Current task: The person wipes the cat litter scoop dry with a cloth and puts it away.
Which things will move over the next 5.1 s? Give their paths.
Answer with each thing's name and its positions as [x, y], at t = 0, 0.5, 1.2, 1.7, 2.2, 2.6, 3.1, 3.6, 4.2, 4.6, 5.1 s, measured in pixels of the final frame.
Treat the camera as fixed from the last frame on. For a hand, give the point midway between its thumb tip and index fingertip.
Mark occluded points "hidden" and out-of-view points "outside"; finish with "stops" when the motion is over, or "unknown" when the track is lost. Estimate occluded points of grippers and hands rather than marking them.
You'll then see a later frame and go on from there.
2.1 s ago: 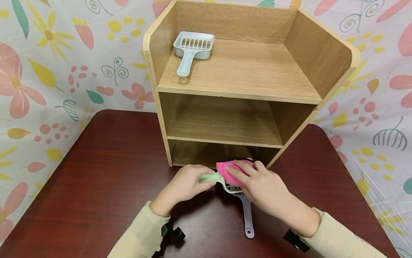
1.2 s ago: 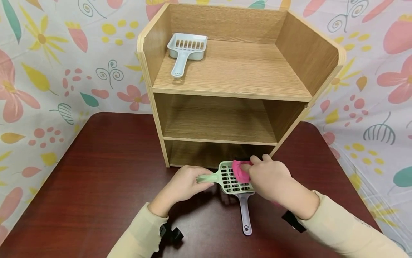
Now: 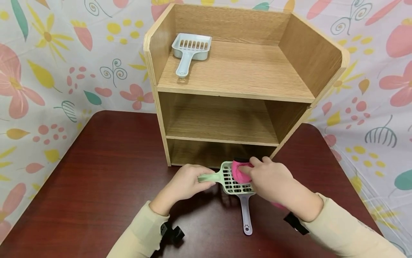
green litter scoop: [228, 177] [225, 179] [226, 171] [224, 171] [223, 169] [224, 171] [222, 172] [222, 175] [225, 174] [220, 179] [227, 192]
pink cloth with black trim: [243, 172] [235, 177] [244, 174] [254, 166] [253, 170] [248, 173] [233, 173] [236, 177] [243, 173] [268, 178] [259, 189]
left hand: [221, 179] [222, 179] [219, 175] [216, 174] [215, 172] [216, 174] [218, 175] [219, 177] [217, 176] [211, 180] [218, 188]
right hand: [253, 176] [248, 179] [251, 180] [265, 171] [265, 174] [258, 179] [242, 177] [239, 178] [250, 174] [263, 161] [250, 179]

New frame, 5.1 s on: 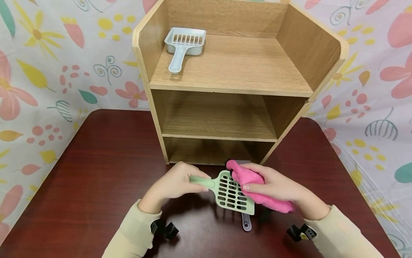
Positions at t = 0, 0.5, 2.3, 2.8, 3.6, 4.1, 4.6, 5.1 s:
green litter scoop: [225, 190] [227, 191] [228, 179] [227, 178] [220, 176] [221, 174] [222, 172] [222, 169]
pink cloth with black trim: [257, 186] [255, 186] hidden [263, 185] [266, 188] [259, 192] [256, 195] [253, 199]
left hand: [216, 186] [217, 187] [217, 178] [216, 178] [208, 176] stops

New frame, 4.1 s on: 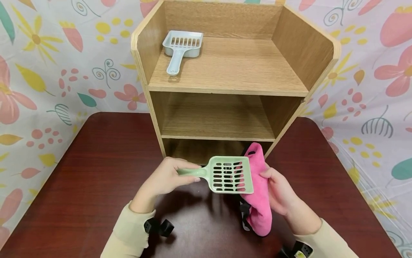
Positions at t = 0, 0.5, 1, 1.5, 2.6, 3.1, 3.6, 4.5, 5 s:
green litter scoop: [220, 174] [220, 172] [221, 169] [221, 168] [217, 161] [223, 157] [235, 157] [233, 161] [233, 162]
pink cloth with black trim: [257, 191] [255, 194] [252, 198] [244, 199] [255, 185] [262, 177] [244, 179] stops
left hand: [207, 175] [206, 174] [207, 172] [208, 173] [204, 167] [211, 167] [225, 173] [223, 177] [222, 177]

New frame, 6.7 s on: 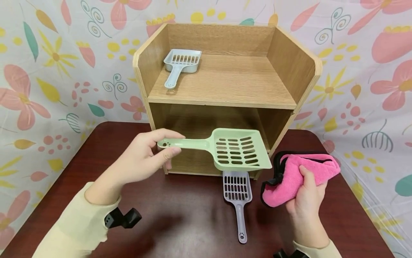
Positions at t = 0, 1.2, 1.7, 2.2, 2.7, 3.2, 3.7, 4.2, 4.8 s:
green litter scoop: [225, 148] [212, 85] [215, 75] [212, 67] [214, 64] stops
left hand: [187, 147] [189, 92] [201, 86] [208, 79] [209, 76] [213, 83] [212, 98] [213, 134] [226, 169]

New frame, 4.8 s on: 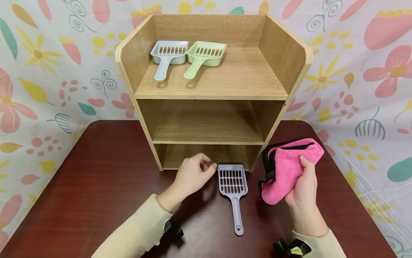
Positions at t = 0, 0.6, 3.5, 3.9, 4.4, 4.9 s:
pink cloth with black trim: [288, 170] [288, 169] hidden [264, 187] [238, 170] [239, 172]
lavender litter scoop: [234, 190] [234, 190] [222, 184] [222, 188] [219, 182] [212, 180]
left hand: [220, 164] [236, 205] [219, 197] [212, 197] [213, 186] [212, 184]

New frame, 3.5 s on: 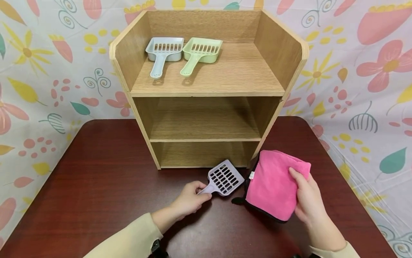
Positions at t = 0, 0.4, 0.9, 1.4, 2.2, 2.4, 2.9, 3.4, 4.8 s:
pink cloth with black trim: hidden [262, 183] [236, 167] [237, 168] [245, 168] [241, 165] [240, 166] [239, 167] [241, 172]
lavender litter scoop: [221, 181] [221, 185] [218, 179] [211, 177] [220, 179] [219, 179] [218, 178] [219, 178] [216, 175]
left hand: [217, 194] [211, 195] [211, 183] [210, 181] [209, 181] [211, 180] [209, 180] [210, 179] [201, 180]

